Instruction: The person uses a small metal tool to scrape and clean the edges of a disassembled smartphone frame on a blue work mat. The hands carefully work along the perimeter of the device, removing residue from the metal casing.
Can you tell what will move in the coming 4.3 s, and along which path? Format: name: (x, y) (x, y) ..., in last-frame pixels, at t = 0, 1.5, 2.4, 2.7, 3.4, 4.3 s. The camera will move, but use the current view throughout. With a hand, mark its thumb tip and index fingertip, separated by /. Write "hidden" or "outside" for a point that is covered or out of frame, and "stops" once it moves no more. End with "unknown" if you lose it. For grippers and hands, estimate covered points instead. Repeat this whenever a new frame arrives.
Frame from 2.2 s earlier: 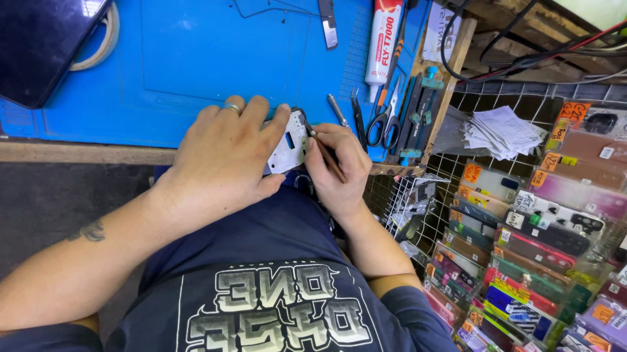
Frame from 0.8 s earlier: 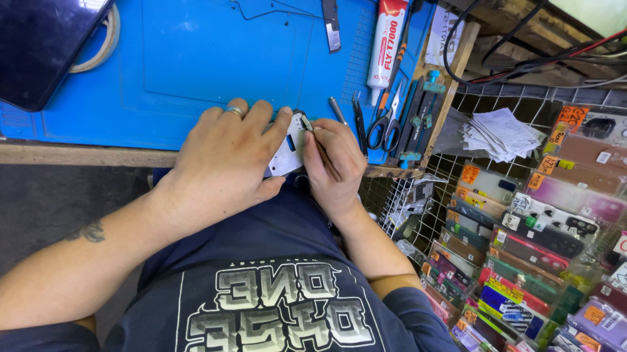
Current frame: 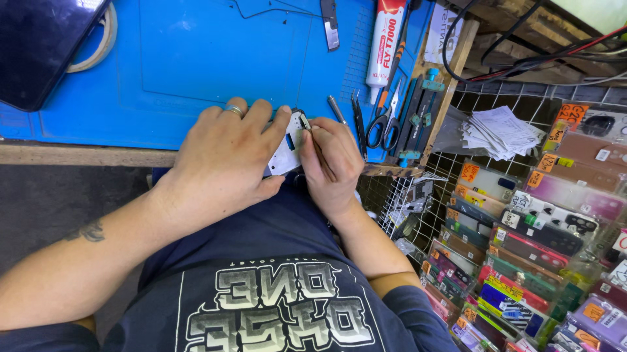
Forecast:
brown-handled metal scraper knife: (319, 150) (313, 147) (316, 149) (315, 147) (318, 148) (305, 138)
right hand: (304, 132)/(312, 130) (300, 129)/(306, 125) (301, 130)/(308, 128) (300, 133)/(307, 128) (303, 131)/(309, 127) (295, 121)/(293, 102)

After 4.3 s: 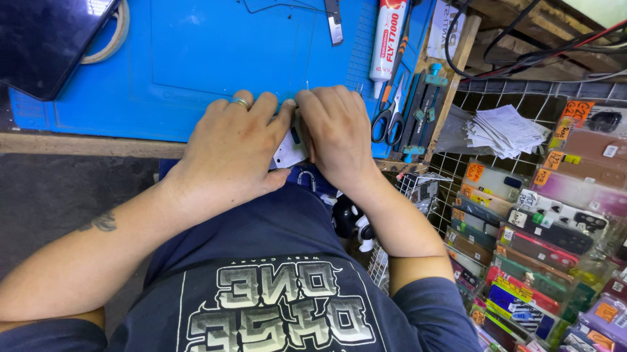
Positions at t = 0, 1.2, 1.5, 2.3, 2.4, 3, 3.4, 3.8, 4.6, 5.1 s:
disassembled smartphone frame: (285, 149) (282, 139) (278, 99) (260, 83) (260, 84) (245, 79) (245, 79) (245, 79) (254, 92) (255, 125)
brown-handled metal scraper knife: (311, 137) (385, 181) (376, 169) (349, 135) (339, 139) (339, 145) (307, 158) (359, 144) (327, 158) (321, 160)
left hand: (282, 173)/(285, 104) (280, 172)/(285, 98) (272, 137)/(276, 54) (256, 125)/(266, 49) (256, 126)/(268, 50) (274, 142)/(281, 94) (267, 182)/(276, 164) (189, 205)/(163, 207) (249, 132)/(234, 60) (256, 168)/(232, 97)
right hand: (301, 120)/(298, 100) (355, 174)/(356, 166) (358, 169)/(356, 150) (331, 137)/(331, 124) (325, 145)/(324, 135) (320, 151)/(327, 139) (286, 170)/(293, 156) (336, 145)/(329, 129) (313, 145)/(329, 143) (307, 145)/(320, 143)

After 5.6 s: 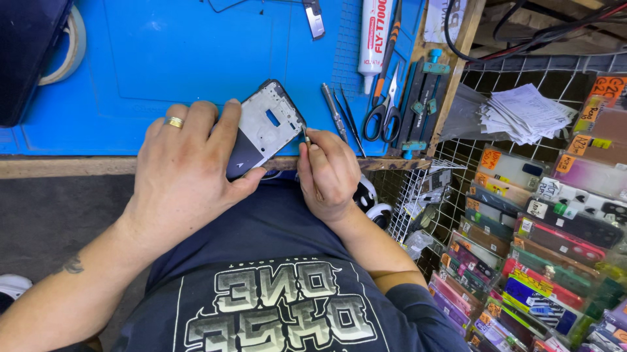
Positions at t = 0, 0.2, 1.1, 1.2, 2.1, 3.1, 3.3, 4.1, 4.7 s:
brown-handled metal scraper knife: (313, 160) (313, 158) (314, 153) (319, 156) (328, 158) (325, 153) (329, 157) (325, 156) (320, 154)
right hand: (300, 143)/(311, 144) (300, 142)/(311, 143) (304, 142)/(312, 139) (308, 145)/(317, 144) (313, 134)/(322, 140) (310, 130)/(319, 134) (313, 132)/(322, 136) (313, 140)/(324, 138) (307, 137)/(316, 136)

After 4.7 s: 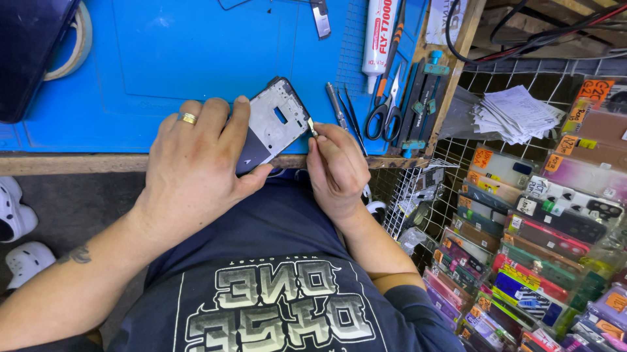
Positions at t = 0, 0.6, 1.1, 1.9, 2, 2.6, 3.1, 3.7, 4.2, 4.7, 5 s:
disassembled smartphone frame: (258, 132) (257, 130) (258, 129) (261, 127) (262, 129) (263, 127) (264, 128) (264, 127) (263, 126) (282, 96) (273, 107)
brown-handled metal scraper knife: (322, 154) (316, 146) (315, 143) (321, 147) (317, 140) (320, 143) (316, 134) (320, 118) (385, 160) (349, 121) (313, 79)
left hand: (264, 172)/(242, 105) (263, 170)/(243, 103) (264, 168)/(243, 101) (266, 165)/(244, 97) (266, 168)/(246, 100) (267, 165)/(246, 98) (269, 166)/(248, 99) (269, 164)/(248, 97) (269, 164)/(247, 95) (284, 143)/(250, 70) (258, 150)/(234, 121)
right hand: (309, 138)/(319, 137) (307, 131)/(314, 131) (308, 129)/(316, 126) (311, 128)/(316, 126) (308, 124)/(314, 121) (310, 124)/(316, 121) (307, 120)/(312, 117) (308, 100)/(307, 85) (363, 159)/(365, 149) (318, 114)/(335, 83) (289, 80)/(279, 56)

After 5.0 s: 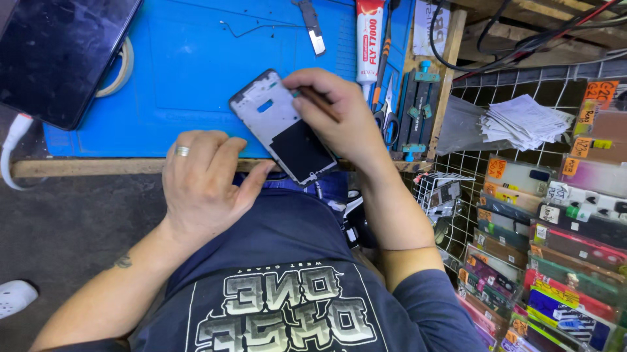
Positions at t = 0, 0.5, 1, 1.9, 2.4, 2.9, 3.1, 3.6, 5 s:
disassembled smartphone frame: (283, 128) (272, 136) (272, 137) (272, 138) (272, 139) (277, 137) (278, 138) (276, 137) (272, 136)
brown-handled metal scraper knife: (317, 102) (360, 166) (340, 193) (331, 179) (348, 170) (326, 162) (327, 164) (358, 180) (331, 179)
left hand: (270, 167)/(248, 141) (283, 165)/(253, 106) (281, 170)/(249, 109) (283, 170)/(251, 109) (283, 172)/(251, 110) (287, 171)/(256, 110) (288, 171)/(258, 109) (287, 171)/(255, 109) (282, 171)/(252, 107)
right hand: (296, 104)/(287, 84) (343, 155)/(342, 139) (325, 180)/(331, 172) (315, 168)/(321, 160) (332, 156)/(337, 142) (318, 147)/(319, 138) (321, 148)/(324, 141) (339, 166)/(348, 160) (315, 165)/(323, 159)

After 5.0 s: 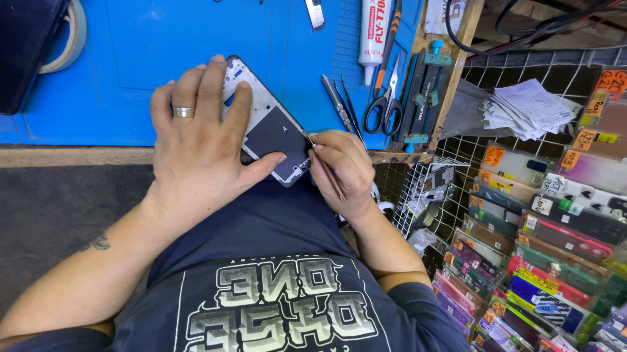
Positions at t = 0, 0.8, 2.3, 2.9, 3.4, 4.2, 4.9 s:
brown-handled metal scraper knife: (326, 169) (320, 165) (323, 162) (324, 164) (325, 169) (322, 168) (318, 149)
right hand: (309, 153)/(319, 148) (307, 153)/(311, 145) (310, 151)/(310, 141) (310, 151)/(309, 141) (312, 154)/(314, 148) (309, 151)/(312, 145) (305, 131)/(304, 119)

